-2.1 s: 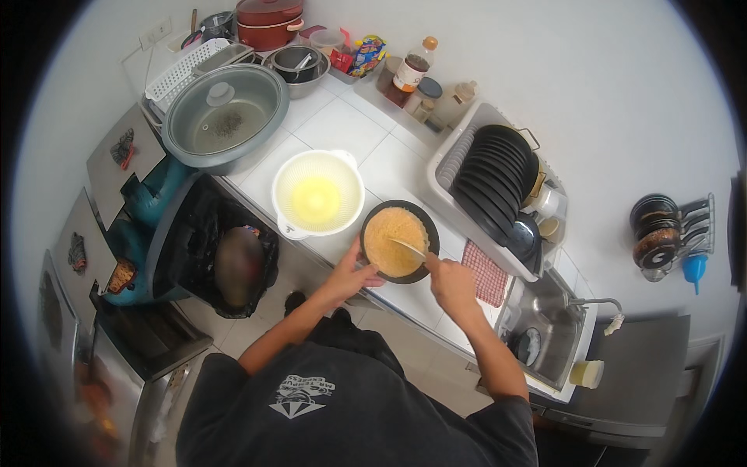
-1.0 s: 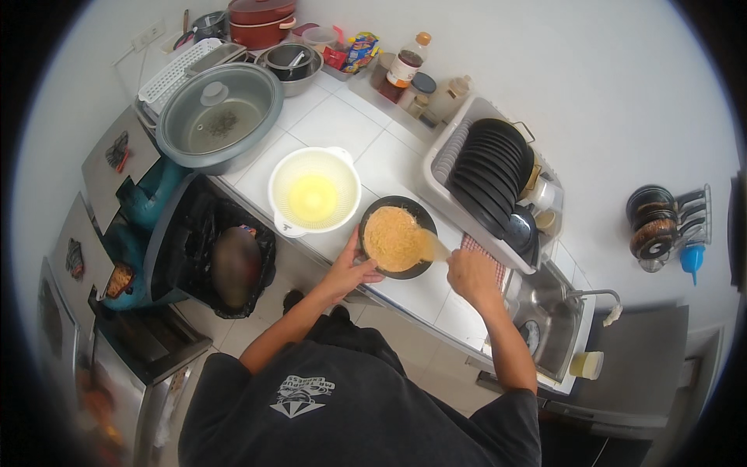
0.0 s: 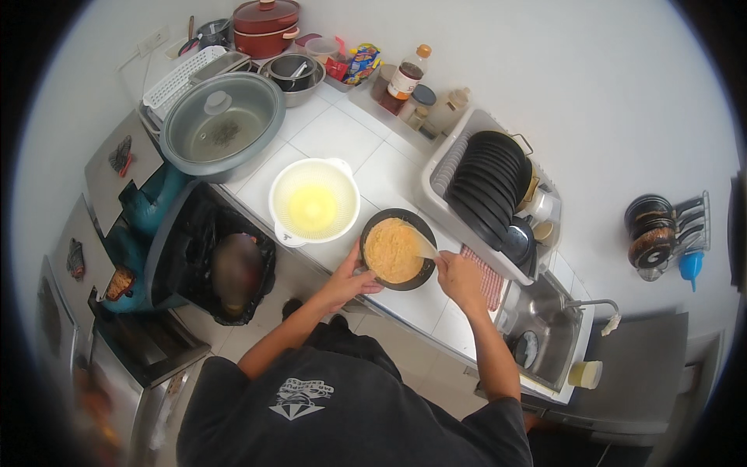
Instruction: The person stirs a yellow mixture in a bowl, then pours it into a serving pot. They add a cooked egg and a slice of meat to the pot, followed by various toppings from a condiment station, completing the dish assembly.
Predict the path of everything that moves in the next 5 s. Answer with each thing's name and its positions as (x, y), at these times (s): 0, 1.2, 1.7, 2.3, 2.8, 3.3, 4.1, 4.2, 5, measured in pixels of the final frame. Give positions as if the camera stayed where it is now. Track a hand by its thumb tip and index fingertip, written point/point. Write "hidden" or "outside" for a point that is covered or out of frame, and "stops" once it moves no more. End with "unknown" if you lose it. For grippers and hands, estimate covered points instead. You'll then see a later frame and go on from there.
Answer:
white plastic serving spoon: (427, 248) (408, 272) (412, 260) (412, 257) (416, 256) (411, 223) (418, 256) (415, 258) (417, 231)
right hand: (438, 257)/(442, 261) (434, 289)/(433, 285) (436, 282)/(436, 278) (431, 275)/(430, 272) (437, 271)/(438, 269) (447, 235)/(433, 221) (433, 276)/(436, 274) (431, 278)/(433, 276) (433, 250)/(435, 241)

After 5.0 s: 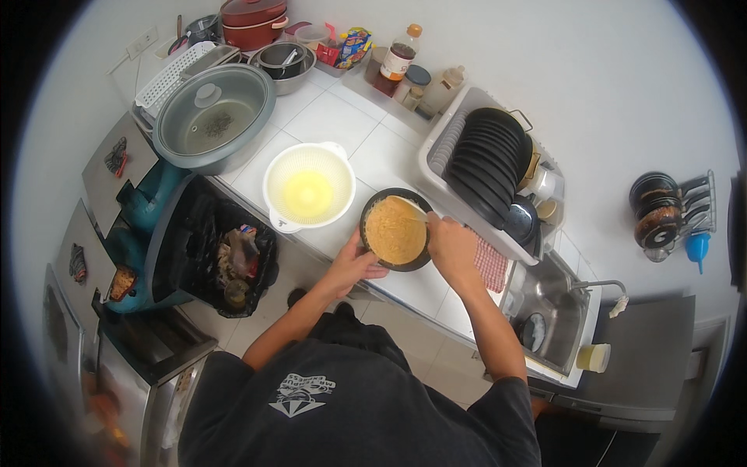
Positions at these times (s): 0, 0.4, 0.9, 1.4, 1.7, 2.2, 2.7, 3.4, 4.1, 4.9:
white plastic serving spoon: (416, 212) (397, 237) (430, 222) (416, 240) (422, 240) (415, 235) (423, 247) (413, 235) (408, 225) (405, 234)
right hand: (434, 232)/(435, 222) (433, 252)/(416, 230) (449, 236)/(445, 228) (440, 256)/(436, 245) (443, 253)/(440, 242) (440, 253)/(436, 240) (444, 260)/(438, 247) (439, 246)/(432, 235) (438, 246)/(430, 232) (440, 252)/(430, 235)

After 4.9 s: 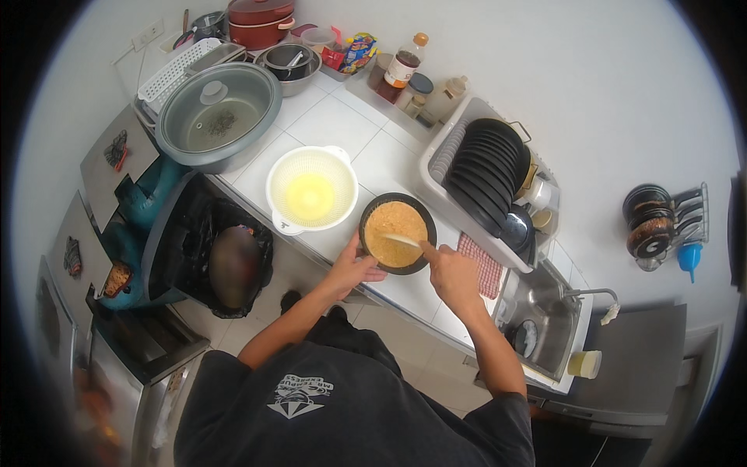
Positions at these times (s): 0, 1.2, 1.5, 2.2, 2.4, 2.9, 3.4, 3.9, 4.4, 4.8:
white plastic serving spoon: (404, 239) (405, 238) (410, 244) (432, 227) (426, 254) (436, 239) (409, 251) (427, 237) (430, 218) (411, 241)
right hand: (438, 258)/(428, 242) (434, 257)/(426, 243) (434, 255)/(427, 243) (453, 247)/(450, 239) (442, 268)/(445, 267) (452, 255)/(454, 257) (432, 262)/(432, 262) (440, 250)/(440, 248) (446, 236)/(449, 228) (439, 250)/(433, 240)

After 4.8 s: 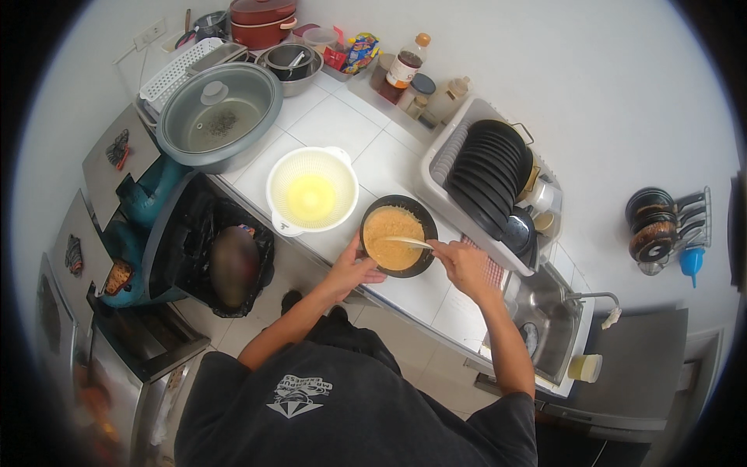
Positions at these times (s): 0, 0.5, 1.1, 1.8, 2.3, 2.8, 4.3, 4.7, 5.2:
black bowl of yellow-orange mixture: (397, 236) (399, 238) (398, 237) (399, 237) (399, 235) (399, 236) (395, 235) (400, 238) (426, 254)
white plastic serving spoon: (411, 243) (423, 257) (433, 235) (408, 254) (415, 238) (409, 244) (430, 243) (445, 250) (477, 254)
left hand: (378, 259)/(362, 228) (378, 261)/(364, 229) (378, 260)/(363, 229) (379, 259)/(364, 228) (377, 259)/(362, 226) (376, 258)/(361, 227) (376, 262)/(370, 239) (380, 266)/(373, 238) (394, 284)/(388, 252)
right hand: (439, 252)/(433, 242) (434, 269)/(436, 267) (447, 256)/(451, 255) (434, 278)/(427, 257) (437, 268)/(431, 244) (433, 266)/(426, 248) (452, 266)/(448, 250) (464, 278)/(464, 266) (500, 268)/(497, 259)

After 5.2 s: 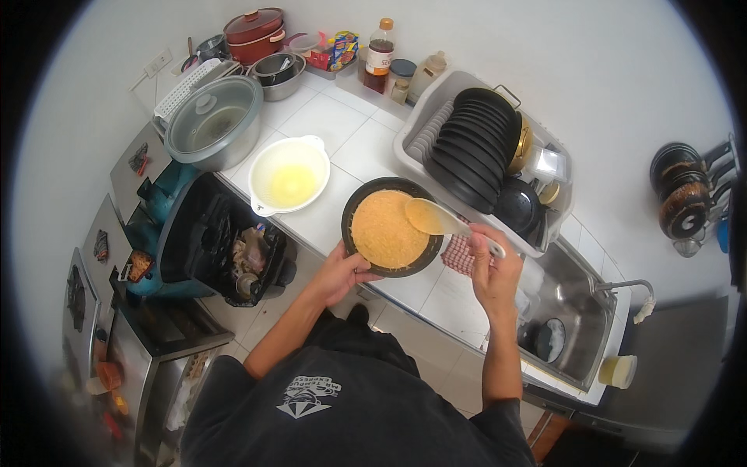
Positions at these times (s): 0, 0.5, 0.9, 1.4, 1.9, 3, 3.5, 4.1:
black bowl of yellow-orange mixture: (391, 226) (387, 230) (370, 234) (364, 220) (373, 224) stops
white plastic serving spoon: (446, 223) (445, 224) (423, 228) (426, 239) (445, 238) (451, 222) (449, 216) (463, 222)
left hand: (367, 262)/(366, 233) (361, 265)/(362, 235) (350, 265)/(351, 237) (347, 255)/(348, 232) (240, 278)/(250, 277) (143, 283)/(141, 285) (146, 282)/(140, 289) (145, 282)/(137, 292)
right hand: (474, 237)/(472, 229) (490, 223)/(479, 225) (469, 226)/(461, 230) (466, 238)/(457, 245) (484, 241)/(479, 240) (491, 222)/(495, 224) (490, 214)/(490, 221) (502, 223)/(505, 231)

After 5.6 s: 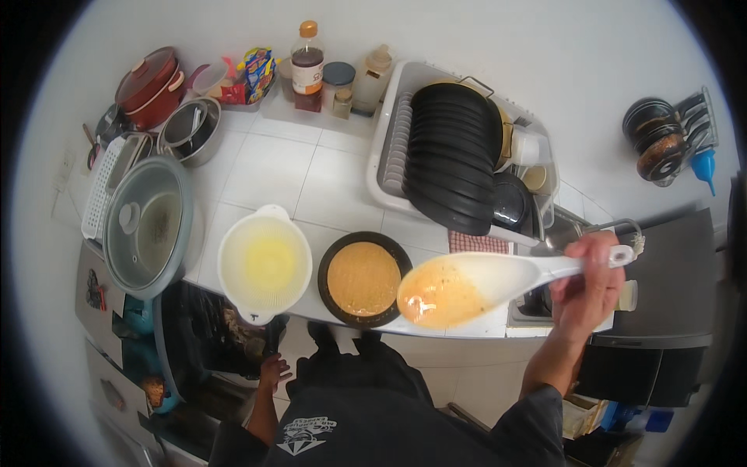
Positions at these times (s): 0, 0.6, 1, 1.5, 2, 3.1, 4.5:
white plastic serving spoon: (496, 280) (532, 303) (538, 307) (544, 311) (550, 311) (617, 321) (434, 286)
left hand: (282, 364)/(280, 356) (288, 363)/(286, 355) (286, 358)/(286, 350) (287, 357)/(287, 350) (285, 357)/(288, 351) (287, 353)/(292, 348) (349, 311)/(348, 291)
right hand: (604, 244)/(573, 253) (680, 233)/(642, 237) (687, 231)/(657, 240) (688, 234)/(666, 234) (697, 218)/(674, 226) unknown

